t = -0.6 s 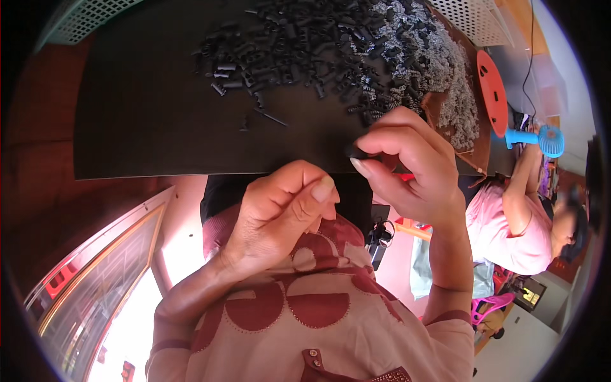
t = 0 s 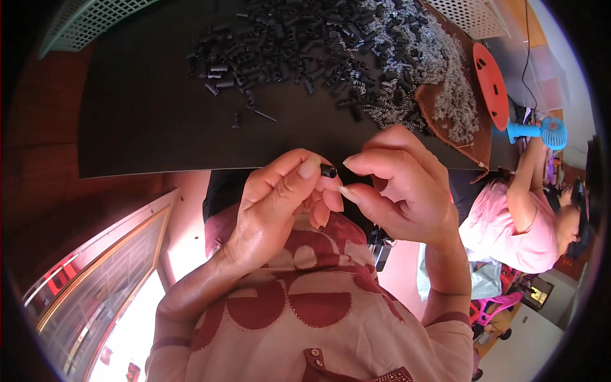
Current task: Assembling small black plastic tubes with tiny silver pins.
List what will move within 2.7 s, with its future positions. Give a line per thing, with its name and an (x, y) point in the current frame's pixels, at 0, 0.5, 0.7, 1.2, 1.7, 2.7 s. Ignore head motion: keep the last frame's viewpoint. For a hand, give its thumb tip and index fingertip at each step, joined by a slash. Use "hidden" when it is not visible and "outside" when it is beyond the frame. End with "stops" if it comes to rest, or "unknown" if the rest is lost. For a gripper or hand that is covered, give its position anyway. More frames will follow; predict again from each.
small black plastic tube: (327, 171) (344, 186) (341, 184) (342, 186) (341, 186) (332, 174)
left hand: (305, 157)/(333, 180) (325, 166)/(342, 190) (326, 169)/(337, 187) (325, 168)/(336, 187) (325, 167)/(335, 185) (312, 154)/(333, 174)
right hand: (343, 186)/(349, 161) (349, 194)/(349, 178) (399, 141)/(397, 129) (403, 55)/(394, 45) (401, 49)/(391, 40) (392, 67)/(393, 62)

